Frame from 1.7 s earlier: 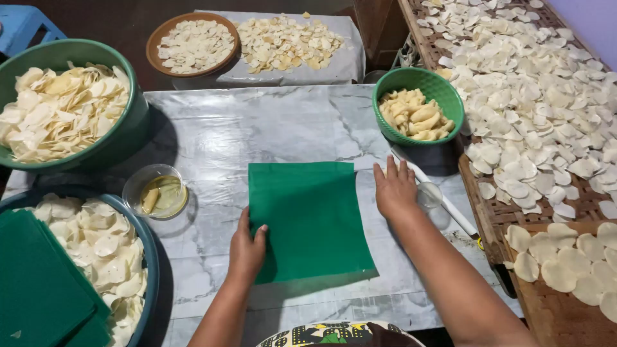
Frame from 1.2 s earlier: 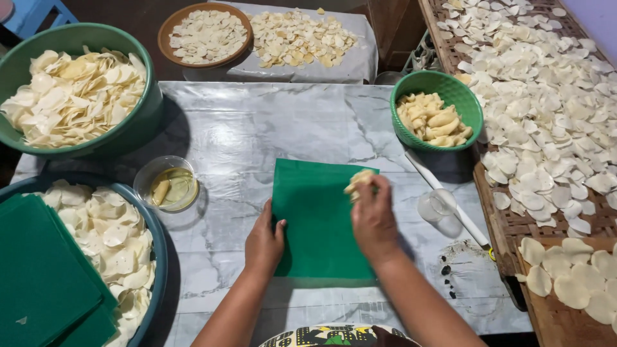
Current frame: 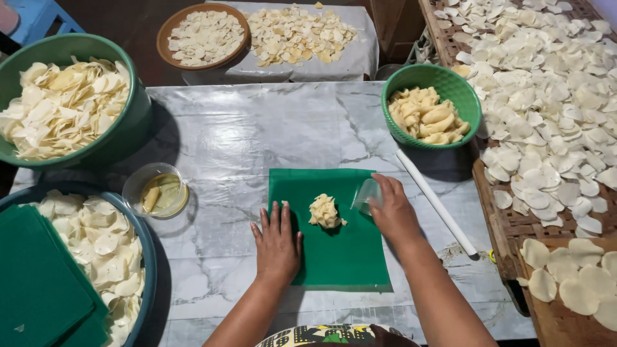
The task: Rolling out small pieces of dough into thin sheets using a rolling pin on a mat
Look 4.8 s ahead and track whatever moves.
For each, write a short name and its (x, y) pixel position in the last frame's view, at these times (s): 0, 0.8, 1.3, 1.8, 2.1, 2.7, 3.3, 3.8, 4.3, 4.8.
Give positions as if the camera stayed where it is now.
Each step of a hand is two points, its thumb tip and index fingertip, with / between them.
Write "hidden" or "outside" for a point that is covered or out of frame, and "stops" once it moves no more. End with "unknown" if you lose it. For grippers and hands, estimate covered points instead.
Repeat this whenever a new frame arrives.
white rolling pin: (436, 202) (436, 202) (436, 202) (360, 202) (337, 204) (336, 200) (338, 201) (341, 206) (337, 216) (342, 224)
small clear plastic cup: (367, 197) (452, 178) (453, 181) stops
left hand: (300, 236)/(286, 205) (301, 233)/(287, 207) (299, 232)/(286, 207) (291, 230)/(283, 203) (273, 207)/(268, 184) (308, 199)/(299, 176) (307, 195)/(301, 165) (311, 198)/(301, 170) (309, 206)/(302, 179) (310, 204)/(300, 178)
right hand: (372, 203)/(374, 174) (447, 188)/(451, 173) (454, 189)/(464, 175) (386, 220)/(382, 207) (364, 217)/(356, 205) (355, 217)/(351, 206) (354, 200)/(362, 206) (356, 200)/(367, 210) (350, 208)/(360, 187) (351, 209)/(362, 214)

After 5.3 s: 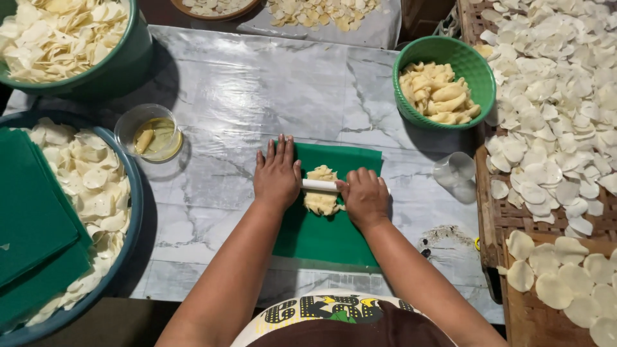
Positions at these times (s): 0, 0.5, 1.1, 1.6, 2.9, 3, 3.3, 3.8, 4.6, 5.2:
white rolling pin: (330, 187) (332, 205) (331, 212) (336, 195) (333, 208) (332, 205) (331, 216) (329, 198) (328, 223) (330, 200)
left hand: (301, 162)/(291, 138) (301, 173)/(290, 146) (303, 194)/(299, 165) (304, 170)/(299, 147) (301, 194)/(296, 168) (301, 190)/(295, 164) (306, 213)/(300, 182) (302, 181)/(296, 154) (288, 221)/(296, 197) (304, 170)/(292, 144)
right hand: (334, 183)/(352, 184) (347, 188)/(356, 183) (340, 215)/(357, 188) (354, 207)/(350, 187) (349, 213)/(349, 190) (345, 206)/(350, 181) (346, 227)/(353, 200) (345, 193)/(360, 171) (350, 233)/(351, 209) (340, 175)/(358, 153)

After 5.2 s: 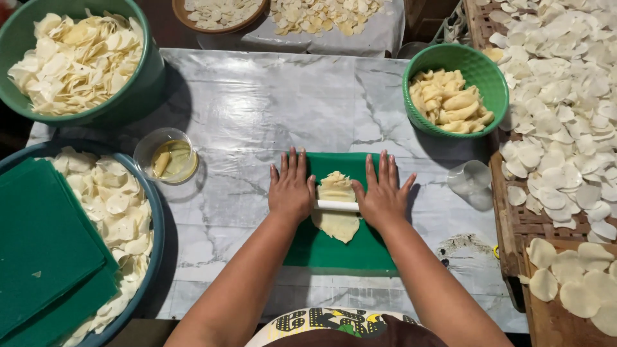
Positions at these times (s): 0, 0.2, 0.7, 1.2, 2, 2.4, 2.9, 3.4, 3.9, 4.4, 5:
white rolling pin: (342, 206) (341, 200) (342, 214) (335, 242) (340, 204) (339, 195) (342, 190) (342, 182) (344, 195) (343, 203) (342, 219)
left hand: (315, 177)/(302, 152) (315, 162)/(298, 135) (305, 175)/(287, 147) (293, 241)/(300, 220) (311, 186)/(301, 158) (315, 161)/(301, 135) (312, 169)/(300, 142) (314, 155)/(302, 130) (311, 192)/(303, 167) (313, 201)/(304, 173) (312, 207)/(303, 179)
right hand: (351, 181)/(368, 158) (351, 166)/(373, 140) (366, 183)/(378, 160) (365, 252)/(360, 235) (352, 203)/(369, 175) (353, 185)/(372, 160) (355, 200)/(363, 172) (352, 179)/(370, 179) (355, 205)/(371, 177) (352, 217)/(368, 185) (357, 211)/(369, 184)

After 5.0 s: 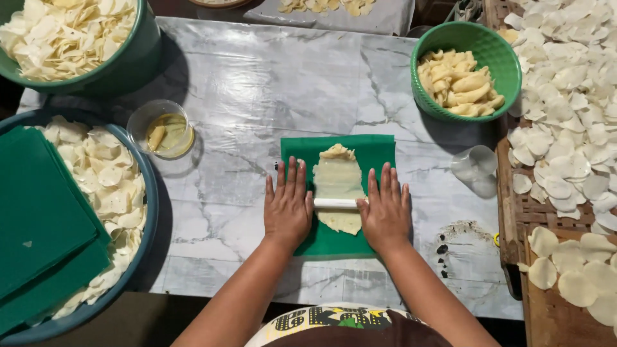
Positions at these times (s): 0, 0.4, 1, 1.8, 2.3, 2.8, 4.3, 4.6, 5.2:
white rolling pin: (342, 203) (343, 205) (343, 229) (349, 157) (348, 167) (346, 167) (343, 192) (348, 162) (349, 157)
left hand: (311, 190)/(303, 160) (311, 178)/(299, 149) (280, 233)/(306, 207) (301, 156)/(318, 143) (314, 165)/(308, 138) (313, 158)/(302, 131) (310, 194)/(318, 175) (320, 160)/(326, 135) (328, 138)/(315, 111)
right hand: (359, 196)/(373, 168) (361, 180)/(370, 155) (381, 242)/(367, 221) (381, 170)/(373, 154) (361, 185)/(376, 154) (355, 178)/(374, 147) (354, 203)/(356, 189) (367, 174)/(364, 158) (359, 146)/(379, 125)

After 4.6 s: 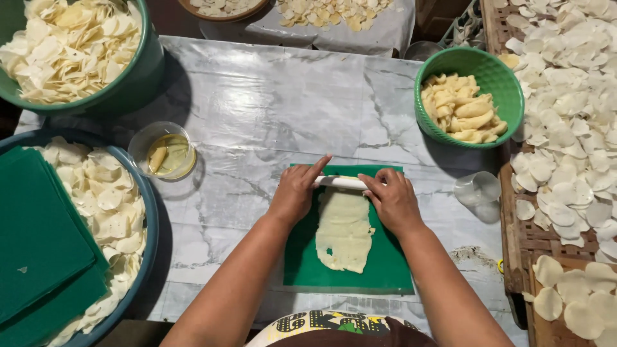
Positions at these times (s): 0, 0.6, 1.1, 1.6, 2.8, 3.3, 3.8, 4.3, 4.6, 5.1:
white rolling pin: (347, 183) (348, 178) (346, 179) (345, 195) (342, 225) (343, 226) (342, 230) (342, 245) (339, 280) (347, 212)
left hand: (319, 182)/(325, 157) (327, 159)/(314, 132) (325, 158)/(316, 135) (317, 180)/(309, 153) (308, 189)/(292, 158) (312, 202)/(299, 172) (309, 212)/(300, 184) (308, 220)/(297, 192) (284, 286)/(306, 261) (314, 216)/(308, 188)
right hand: (366, 194)/(363, 179) (358, 167)/(378, 145) (357, 165)/(373, 143) (371, 188)/(379, 168) (372, 195)/(386, 171) (364, 208)/(378, 182) (362, 217)/(376, 190) (366, 222)/(374, 197) (377, 291)/(369, 268) (360, 225)/(380, 196)

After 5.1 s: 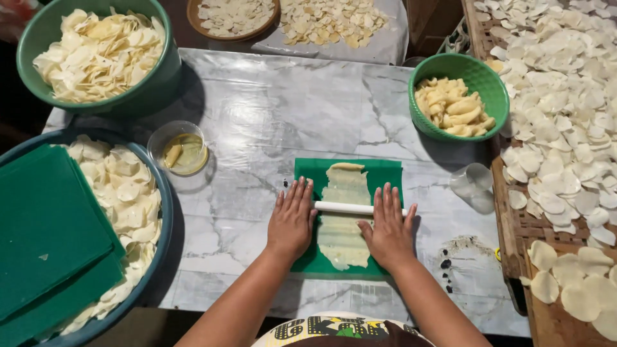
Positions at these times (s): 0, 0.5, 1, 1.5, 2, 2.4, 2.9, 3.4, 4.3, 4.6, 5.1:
green plastic mat: (347, 218) (347, 218) (345, 228) (356, 200) stops
white rolling pin: (347, 208) (346, 177) (347, 203) (387, 196) (394, 200) stops
small oblong piece of dough: hidden hidden hidden hidden hidden hidden (461, 120) (461, 112) (384, 151) (325, 177) (326, 182)
left hand: (316, 210)/(310, 183) (325, 132)/(311, 113) (309, 180)/(315, 154) (303, 150)/(313, 131) (309, 152)/(315, 137) (311, 153)/(314, 136) (309, 150)/(316, 136) (309, 148)/(315, 135) (311, 147)/(313, 130) (303, 146)/(307, 129) (323, 194)/(320, 175)
right hand: (360, 220)/(378, 192) (359, 142)/(378, 118) (362, 215)/(360, 195) (412, 230)/(412, 206) (466, 138)/(476, 144) (460, 116)/(465, 105) (463, 123)/(474, 116) (458, 111)/(474, 103) (381, 165)/(388, 152) (320, 195)/(327, 180) (383, 206)/(385, 189)

